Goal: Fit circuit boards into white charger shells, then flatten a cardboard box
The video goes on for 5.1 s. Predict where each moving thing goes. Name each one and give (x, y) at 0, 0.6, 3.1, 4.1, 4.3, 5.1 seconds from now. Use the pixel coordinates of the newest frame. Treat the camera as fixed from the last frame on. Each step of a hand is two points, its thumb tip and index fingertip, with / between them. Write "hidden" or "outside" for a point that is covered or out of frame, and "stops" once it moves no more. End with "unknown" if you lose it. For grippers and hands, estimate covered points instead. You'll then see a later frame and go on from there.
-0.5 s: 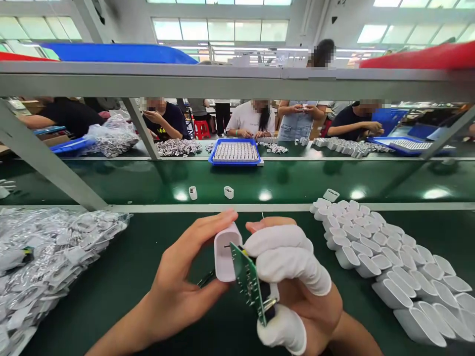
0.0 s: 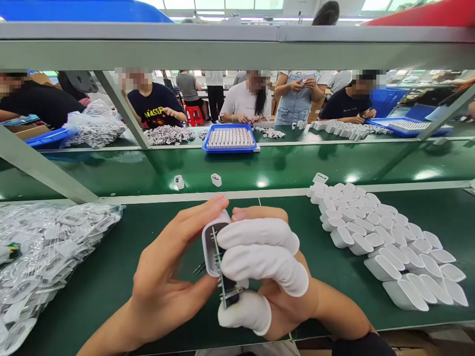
white charger shell: (215, 244) (215, 243) hidden (219, 209) (185, 192) (185, 227)
green circuit board: (225, 269) (223, 268) hidden (220, 211) (185, 192) (185, 229)
black tweezers: (200, 268) (200, 268) (200, 268) (200, 268) (200, 268) (231, 236)

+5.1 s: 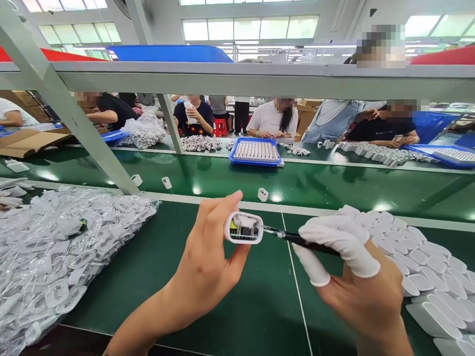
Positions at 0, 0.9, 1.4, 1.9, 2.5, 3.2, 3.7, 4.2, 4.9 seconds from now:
white charger shell: (243, 227) (254, 230) (259, 234) (258, 245) (250, 238) (259, 235) (261, 227) (245, 236) (249, 230)
green circuit board: (243, 229) (256, 232) (261, 236) (259, 246) (253, 239) (264, 239) (265, 229) (244, 238) (249, 232)
black tweezers: (301, 240) (305, 240) (308, 239) (302, 240) (308, 244) (314, 305) (302, 276) (308, 244) (299, 236)
left hand: (239, 225)/(244, 191) (249, 232)/(255, 192) (253, 241)/(265, 195) (249, 253)/(262, 198) (250, 242)/(249, 195) (256, 237)/(260, 210) (255, 229)/(258, 201) (240, 217)/(252, 218) (241, 215)/(259, 211)
right hand: (300, 236)/(300, 235) (298, 238)/(294, 231) (302, 239)/(293, 231) (301, 242)/(290, 234) (308, 246)/(297, 237) (263, 249)/(262, 233) (268, 239)/(262, 215) (308, 243)/(299, 236) (303, 237)/(296, 230)

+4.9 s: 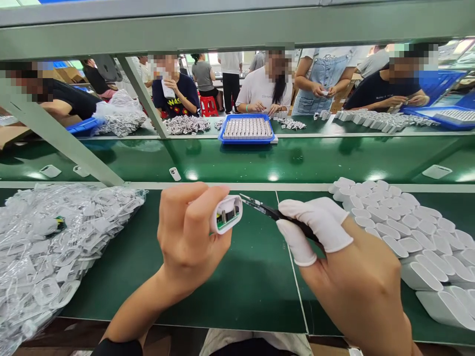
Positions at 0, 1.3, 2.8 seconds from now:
white charger shell: (226, 214) (236, 219) (243, 173)
green circuit board: (227, 216) (237, 221) hidden
black tweezers: (281, 217) (296, 226) (248, 169)
left hand: (220, 198)/(234, 191) (235, 208)/(248, 196) (230, 209)/(227, 193)
right hand: (288, 216)/(283, 208) (294, 221)/(283, 209) (247, 166)/(243, 167)

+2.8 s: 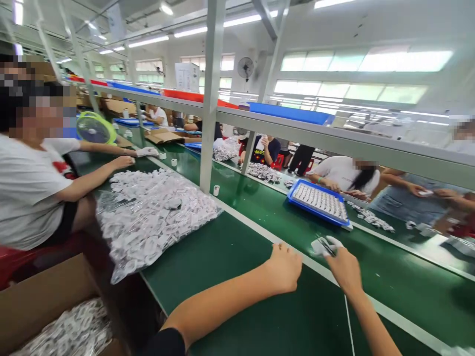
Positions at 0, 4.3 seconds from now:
white charger shell: (319, 247) (291, 215)
left hand: (300, 279)/(300, 259) (395, 350)/(405, 299)
right hand: (328, 243)/(321, 240) outside

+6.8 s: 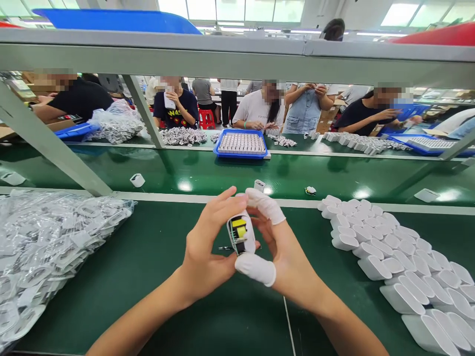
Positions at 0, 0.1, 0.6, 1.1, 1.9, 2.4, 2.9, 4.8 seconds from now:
white charger shell: (242, 233) (245, 235) (235, 230) (241, 231) (238, 227) (237, 231) (237, 225) (265, 188)
green circuit board: (238, 235) (239, 236) (229, 230) (232, 233) (238, 229) (238, 234) (242, 228) hidden
left hand: (252, 237)/(250, 204) (247, 234)/(251, 207) (252, 230)/(237, 204) (240, 233)/(230, 211) (240, 230)/(230, 203) (242, 236)/(224, 202) (243, 233)/(226, 203) (210, 236)/(219, 217)
right hand: (229, 262)/(242, 194) (229, 259)/(237, 200) (224, 256)/(238, 202) (230, 242)/(225, 223) (233, 239)/(230, 225) (233, 243)/(232, 227) (234, 238)/(235, 225) (307, 202)/(308, 198)

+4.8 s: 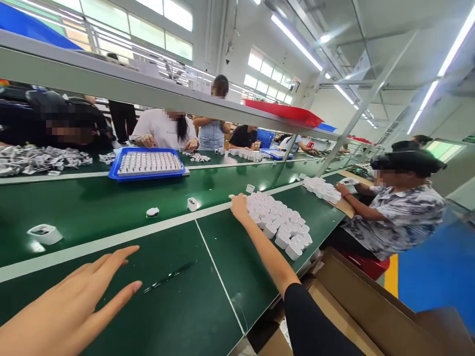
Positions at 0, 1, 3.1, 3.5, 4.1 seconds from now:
green circuit board: (152, 213) (132, 222) hidden hidden (175, 253)
right hand: (227, 204)/(227, 201) (124, 229)/(129, 230) unknown

